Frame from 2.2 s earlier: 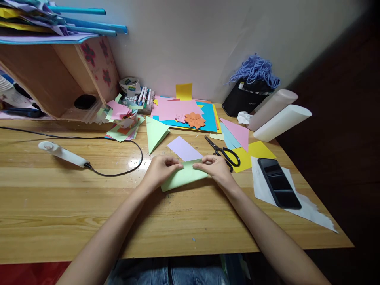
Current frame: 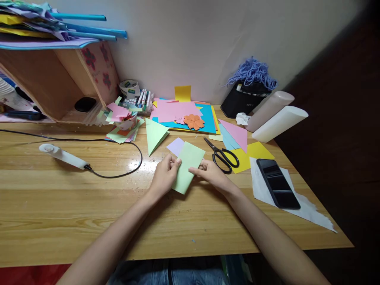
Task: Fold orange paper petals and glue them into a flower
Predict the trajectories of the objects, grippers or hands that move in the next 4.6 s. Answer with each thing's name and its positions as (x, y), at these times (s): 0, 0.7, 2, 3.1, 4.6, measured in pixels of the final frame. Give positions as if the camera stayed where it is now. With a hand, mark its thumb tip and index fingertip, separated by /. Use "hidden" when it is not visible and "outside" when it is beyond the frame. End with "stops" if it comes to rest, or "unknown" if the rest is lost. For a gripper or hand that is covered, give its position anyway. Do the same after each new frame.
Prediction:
light green square paper sheet: (187, 168) (192, 161) (189, 155) (189, 151) (192, 151)
left hand: (181, 161)/(176, 167) (190, 168)/(190, 170) (186, 169)/(186, 163) (187, 166)/(187, 160) (184, 165)/(185, 161)
right hand: (192, 165)/(188, 167) (194, 161)/(193, 164) (188, 174)/(187, 167) (191, 170)/(186, 169) (188, 172)/(186, 170)

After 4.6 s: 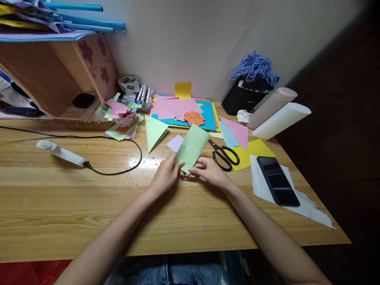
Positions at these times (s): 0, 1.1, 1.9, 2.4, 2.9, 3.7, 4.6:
light green square paper sheet: (192, 148) (192, 153) (186, 165) (186, 165) (185, 164) (185, 165) (194, 148)
left hand: (184, 163)/(186, 158) (186, 166)/(187, 163) (184, 160)/(184, 164) (184, 159)/(182, 165) (183, 158)/(182, 164) (184, 159)/(178, 168) (179, 152)/(179, 154)
right hand: (188, 169)/(186, 168) (200, 153)/(202, 156) (193, 163)/(193, 162) (196, 156)/(199, 161) (194, 161)/(191, 162) (197, 162)/(197, 165) (205, 151)/(203, 147)

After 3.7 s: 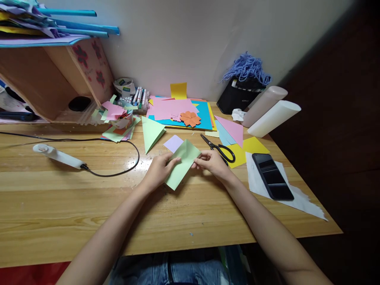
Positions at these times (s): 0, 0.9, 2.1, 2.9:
light green square paper sheet: (182, 164) (190, 148) (182, 147) (177, 149)
left hand: (180, 159)/(175, 168) (175, 151)/(175, 154) (161, 149)/(161, 152) (166, 145)/(170, 145)
right hand: (193, 160)/(194, 164) (200, 150)/(199, 146) (197, 151)/(197, 156) (193, 159)/(191, 159)

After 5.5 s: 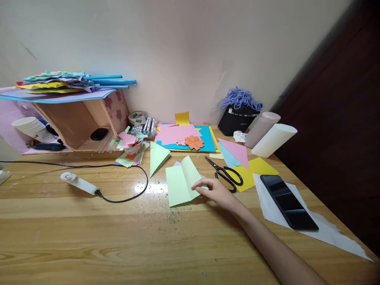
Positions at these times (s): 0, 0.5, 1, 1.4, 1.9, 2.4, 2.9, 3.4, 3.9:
right hand: (196, 188)/(193, 191) (204, 207)/(194, 195) (205, 197)/(193, 198) (200, 194)/(197, 198) (195, 184)/(198, 185) (194, 183)/(199, 186) (194, 183)/(199, 186) (194, 183)/(198, 185) (194, 195)/(190, 196)

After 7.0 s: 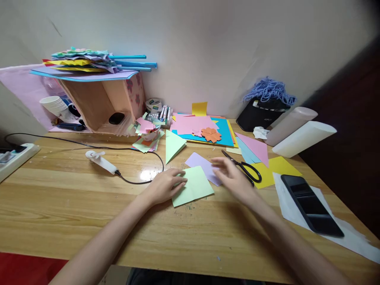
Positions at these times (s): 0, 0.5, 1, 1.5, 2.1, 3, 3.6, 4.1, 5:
left hand: (184, 184)/(189, 183) (183, 184)/(188, 183) (181, 178)/(185, 174) (182, 178)/(186, 172) (180, 179)/(188, 171) (189, 189)/(188, 185) (191, 182)/(192, 168) (191, 183)/(192, 170) (180, 177)/(175, 172)

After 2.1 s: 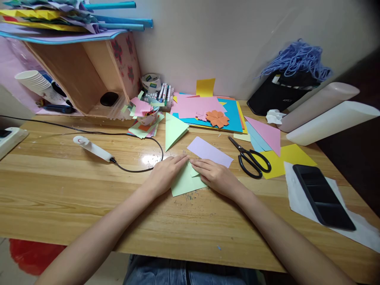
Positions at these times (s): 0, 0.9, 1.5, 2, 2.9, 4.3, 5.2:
left hand: (180, 167)/(189, 159) (189, 178)/(189, 173) (192, 171)/(193, 155) (191, 172)/(193, 158) (180, 165)/(174, 159) (182, 172)/(187, 170) (182, 178)/(189, 173)
right hand: (203, 172)/(191, 167) (200, 170)/(190, 168) (200, 173)/(192, 170) (213, 173)/(217, 182) (197, 176)/(192, 172) (195, 169)/(187, 160) (191, 168)/(187, 160)

